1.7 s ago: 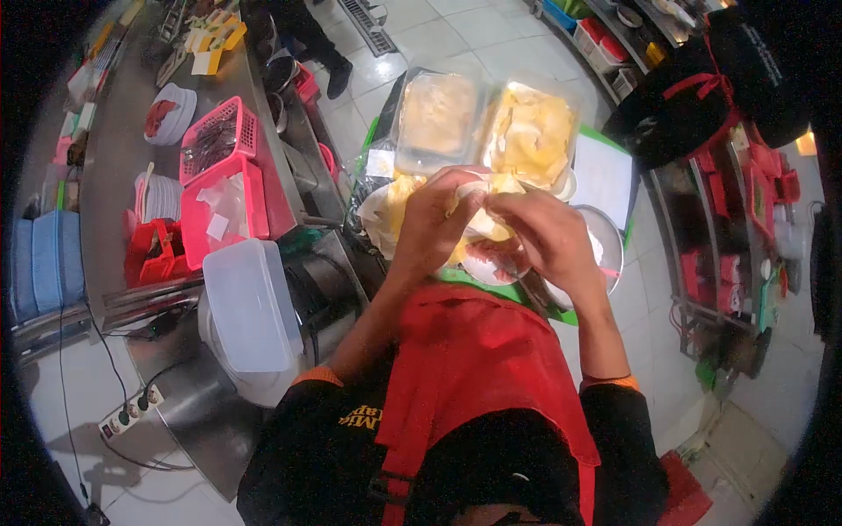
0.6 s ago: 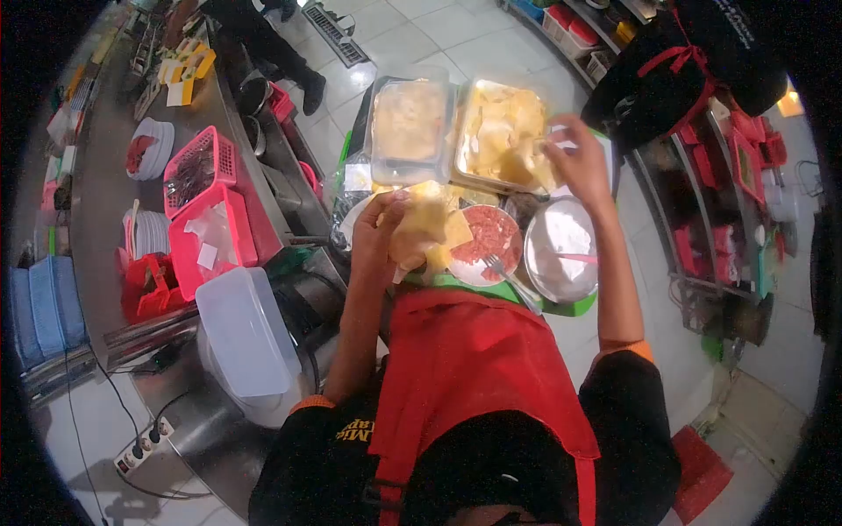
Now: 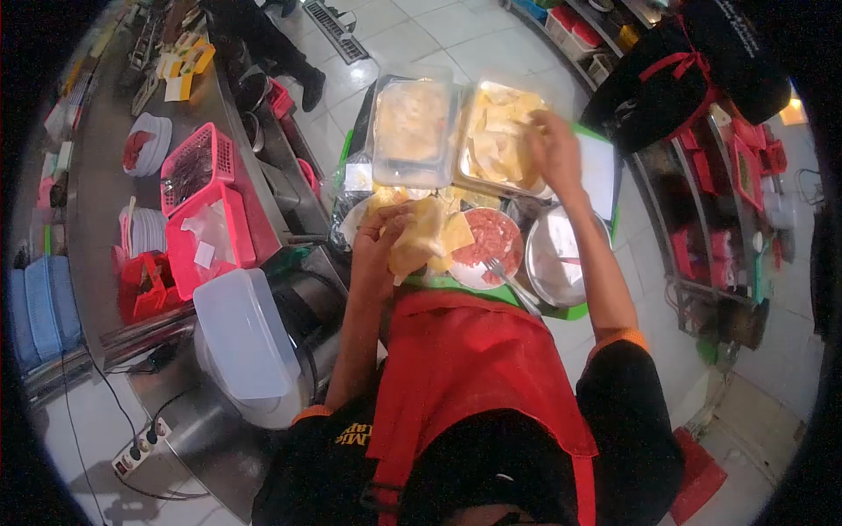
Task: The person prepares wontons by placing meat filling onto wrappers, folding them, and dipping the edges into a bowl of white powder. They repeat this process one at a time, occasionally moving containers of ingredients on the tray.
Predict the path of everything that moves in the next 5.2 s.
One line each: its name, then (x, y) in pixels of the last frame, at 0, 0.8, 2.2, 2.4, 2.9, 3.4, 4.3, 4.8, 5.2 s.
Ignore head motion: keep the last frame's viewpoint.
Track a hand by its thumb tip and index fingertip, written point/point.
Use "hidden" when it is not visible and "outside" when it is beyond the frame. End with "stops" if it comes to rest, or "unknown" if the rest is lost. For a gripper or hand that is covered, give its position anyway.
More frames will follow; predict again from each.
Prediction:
stack of yellow wonton wrappers: (418, 237) (457, 222) (463, 245) (470, 250) (470, 257) (411, 224) (406, 227) (440, 237) (442, 239)
folded yellow wonton: hidden hidden (454, 217) (474, 231) (476, 240) (508, 157) (498, 154) hidden hidden
left hand: (402, 219)/(406, 207) (444, 218)/(445, 177) (465, 218)/(464, 206) (466, 232)/(466, 219) (470, 240)/(472, 225) (399, 206)/(403, 198) (394, 213)/(398, 204) (430, 215)/(429, 198) (426, 220)/(426, 204)
right hand: (534, 132)/(536, 115) (559, 164)/(558, 147) (492, 238)/(478, 211) (490, 234)/(484, 201) (492, 241)/(492, 220) (506, 150)/(506, 128) (516, 153)/(513, 134) (566, 264)/(569, 258) (568, 265)/(567, 262)

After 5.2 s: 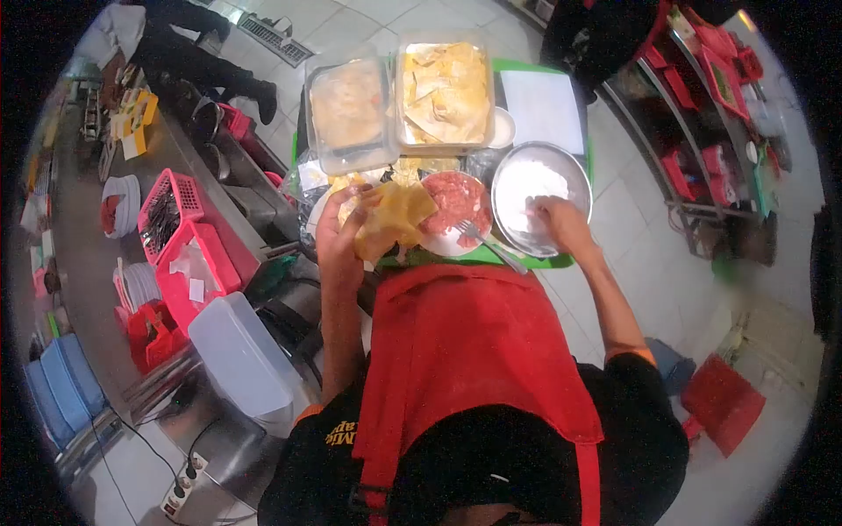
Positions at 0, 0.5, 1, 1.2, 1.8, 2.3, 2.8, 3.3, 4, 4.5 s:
pink plastic spoon: (533, 210) (487, 112) (461, 81) (422, 85) (516, 153) (555, 199) stops
stack of yellow wonton wrappers: (387, 218) (377, 222) (343, 241) (349, 235) (347, 229) (396, 215) (410, 211) (427, 214) (423, 230) (431, 224)
left hand: (363, 204)/(363, 187) (347, 209)/(348, 190) (318, 234)/(320, 216) (327, 225)/(329, 208) (336, 227)/(316, 197) (384, 230)/(373, 172) (394, 234)/(384, 167) (440, 210)/(426, 176) (406, 195)/(423, 192) (416, 197)/(416, 193)
right hand: (545, 211)/(543, 208) (535, 113)/(533, 109) (512, 66)/(511, 62) (468, 69)/(468, 64) (568, 139)/(574, 134) (522, 129)/(519, 120) (502, 121)/(496, 104) (453, 198)/(443, 174) (452, 213)/(435, 197) (459, 215)/(443, 202)

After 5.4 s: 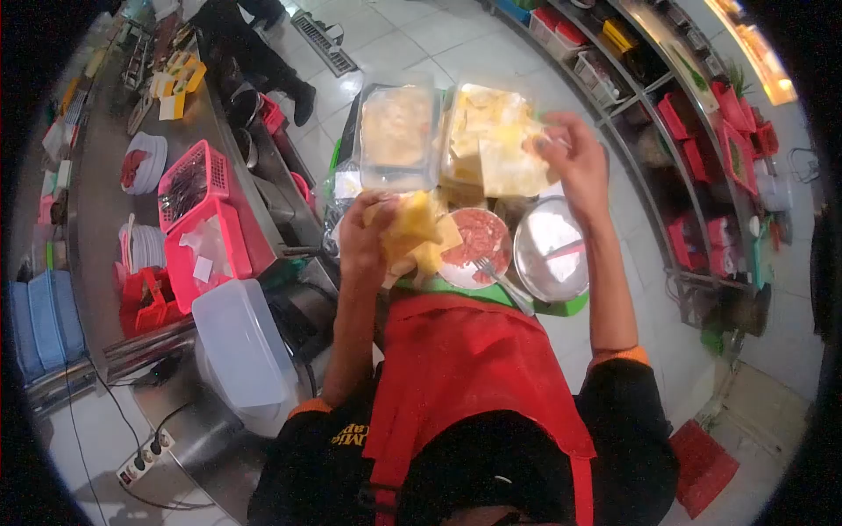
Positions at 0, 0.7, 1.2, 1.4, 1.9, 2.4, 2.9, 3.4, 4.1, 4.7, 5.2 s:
stack of yellow wonton wrappers: (409, 227) (420, 231) (448, 236) (440, 241) (443, 253) (453, 229) (469, 251) (409, 226) (419, 231) stops
folded yellow wonton: hidden hidden hidden hidden hidden (441, 210) (465, 228) (502, 177) (503, 115) (498, 113) hidden
left hand: (395, 206)/(392, 198) (406, 244)/(402, 189) (436, 231)/(440, 178) (433, 238)/(437, 179) (439, 228)/(448, 212) (442, 214)/(441, 207) (465, 234)/(461, 221) (400, 214)/(395, 202) (409, 218)/(401, 187) (416, 215)/(407, 186) (413, 223)/(404, 186)
right hand: (536, 144)/(543, 120) (481, 159)/(474, 136) (478, 229)/(457, 202) (472, 230)/(455, 207) (469, 233)/(462, 215) (489, 222)/(490, 198) (487, 230)/(478, 200) (527, 152)/(524, 123) (516, 112)/(518, 95) (516, 109)/(516, 103) (501, 127)/(496, 111)

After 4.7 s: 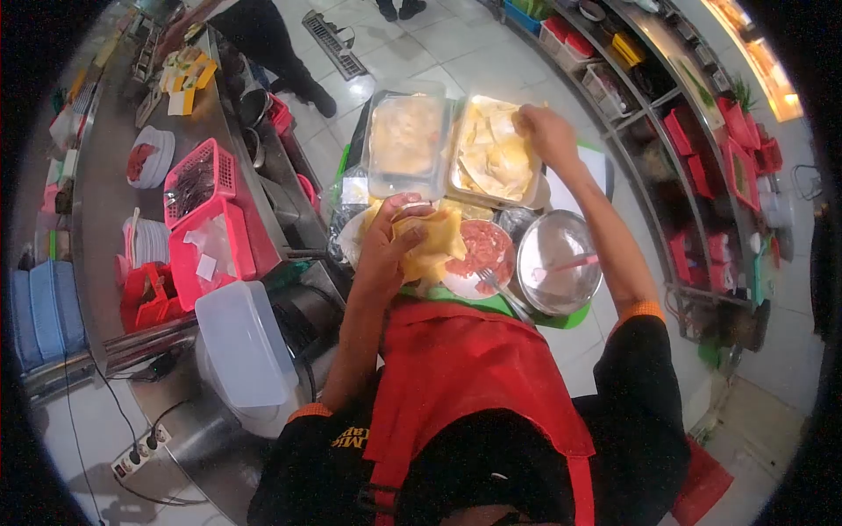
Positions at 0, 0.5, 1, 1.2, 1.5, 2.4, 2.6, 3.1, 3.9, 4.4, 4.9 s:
stack of yellow wonton wrappers: (430, 242) (429, 241) (448, 258) (446, 255) (450, 264) (478, 262) (477, 272) (485, 284) (489, 269) (481, 261) (503, 270)
left hand: (425, 227)/(417, 198) (421, 235)/(414, 198) (445, 255)/(450, 200) (423, 258)/(435, 223) (427, 257)/(440, 231) (473, 236)/(470, 208) (475, 246)/(479, 211) (485, 252)/(495, 226) (466, 222)/(484, 239) (465, 222)/(482, 235) (507, 244)/(505, 240)
right hand: (525, 123)/(525, 117) (511, 142)/(507, 127) (478, 248)/(464, 228) (555, 196)/(548, 186) (541, 203)/(542, 197) (500, 275)/(483, 259) (494, 273)/(477, 253) (500, 284)/(494, 258) (525, 256)/(514, 236) (531, 250)/(541, 226) (527, 255)/(529, 229)

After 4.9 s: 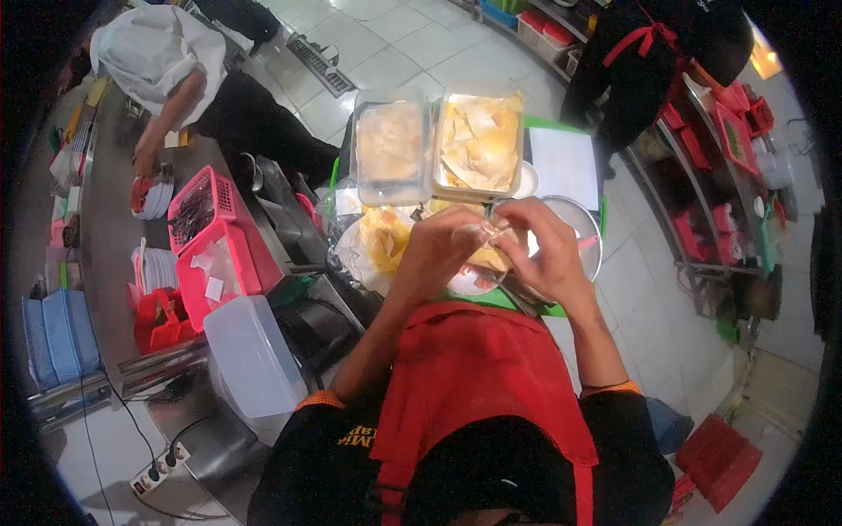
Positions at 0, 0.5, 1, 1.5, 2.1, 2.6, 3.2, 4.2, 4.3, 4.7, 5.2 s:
pink plastic spoon: (587, 242) (587, 242) (587, 242) (587, 242) (543, 257) (539, 253) (456, 128) (528, 237) stops
stack of yellow wonton wrappers: (484, 256) (481, 254) (408, 250) (406, 247) (418, 248) (409, 255) (409, 261) (405, 252) (405, 252) (338, 267) (435, 263)
folded yellow wonton: (488, 233) (483, 233) (491, 161) (484, 155) hidden hidden hidden hidden hidden hidden hidden
left hand: (483, 230)/(484, 227) (470, 232)/(469, 226) (393, 237)/(389, 225) (401, 242)/(391, 214) (409, 237)/(404, 215) (397, 242)/(395, 221) (395, 246)/(399, 225) (394, 244)/(401, 227) (393, 241)/(401, 227) (324, 257)/(336, 245) (433, 228)/(446, 226)
right hand: (503, 238)/(500, 211) (500, 231)/(500, 209) (499, 143)/(496, 126) (491, 151)/(486, 135) (561, 255)/(561, 247) (560, 256)/(561, 252) (497, 110)/(498, 112) (573, 245)/(575, 242) (571, 215)/(570, 212) (527, 189)/(532, 183) (458, 245)/(445, 223)

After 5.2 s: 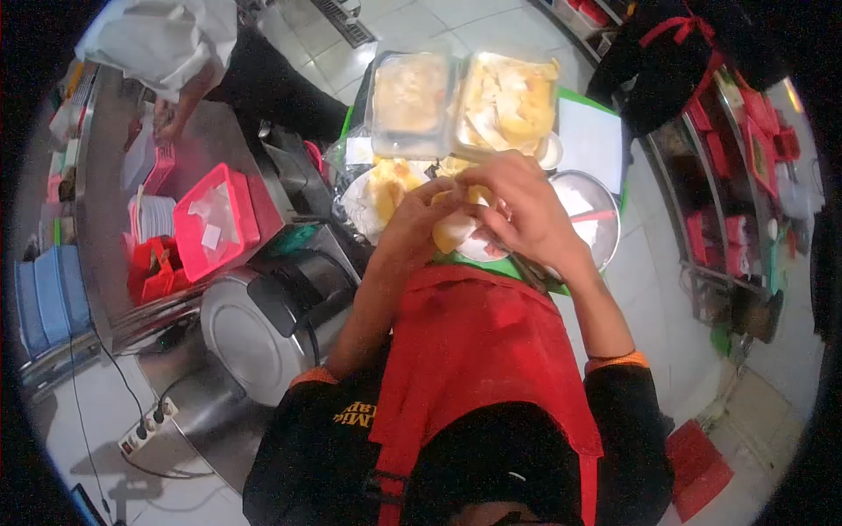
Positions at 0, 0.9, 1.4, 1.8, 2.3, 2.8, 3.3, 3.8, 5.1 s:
stack of yellow wonton wrappers: (455, 224) (457, 216) (468, 218) (474, 227) (418, 202) (395, 211) (438, 167) (429, 184) (491, 82)
folded yellow wonton: hidden (474, 191) (472, 196) (484, 204) (498, 120) (499, 68) hidden hidden hidden
left hand: (455, 186)/(469, 186) (440, 180)/(459, 189) (461, 193)/(461, 188) (471, 204)/(470, 197) (400, 182)/(404, 162) (388, 199)/(385, 172) (436, 170)/(435, 134) (422, 160)/(413, 128) (371, 189)/(358, 171)
right hand: (484, 207)/(473, 182) (494, 192)/(491, 169) (496, 208)/(486, 184) (490, 205)/(487, 175) (522, 89)/(524, 67) (502, 55)/(502, 36) (471, 147)/(466, 122) (463, 171)/(440, 153) (495, 73)/(494, 54)

